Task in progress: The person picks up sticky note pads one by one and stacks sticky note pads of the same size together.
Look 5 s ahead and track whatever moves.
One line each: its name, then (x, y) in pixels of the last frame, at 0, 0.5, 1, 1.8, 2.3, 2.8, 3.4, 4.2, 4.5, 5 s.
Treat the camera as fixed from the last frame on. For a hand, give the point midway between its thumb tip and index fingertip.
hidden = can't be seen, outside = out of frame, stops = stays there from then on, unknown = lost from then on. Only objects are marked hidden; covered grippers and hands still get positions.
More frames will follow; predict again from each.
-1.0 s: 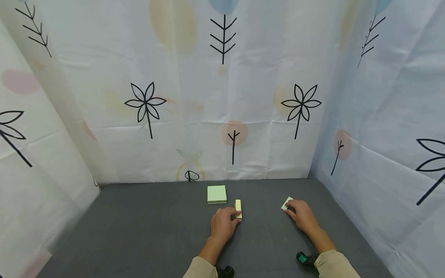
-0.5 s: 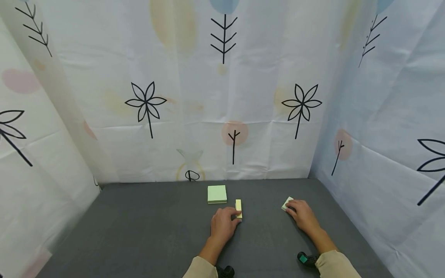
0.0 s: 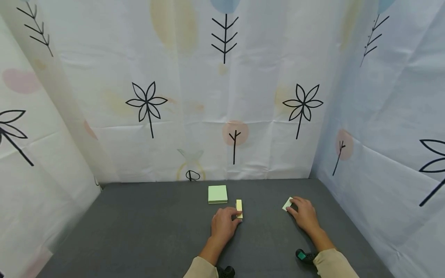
narrow light green sticky note pad: (288, 204) (288, 203) (287, 204) (274, 207) (258, 201) (245, 196) (240, 199) (239, 203) (239, 206) (239, 208)
right hand: (289, 206) (291, 203) (290, 203) (274, 204) (259, 197) (246, 193) (240, 196) (240, 200) (239, 202) (239, 204)

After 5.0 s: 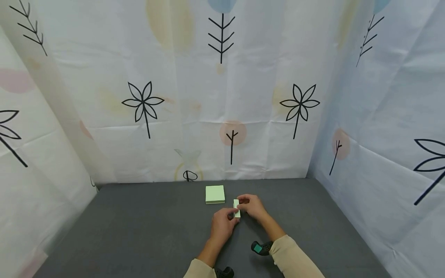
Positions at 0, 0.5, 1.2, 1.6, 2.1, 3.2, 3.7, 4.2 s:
right hand: (236, 204) (237, 204) (240, 205) (241, 214) (240, 221) stops

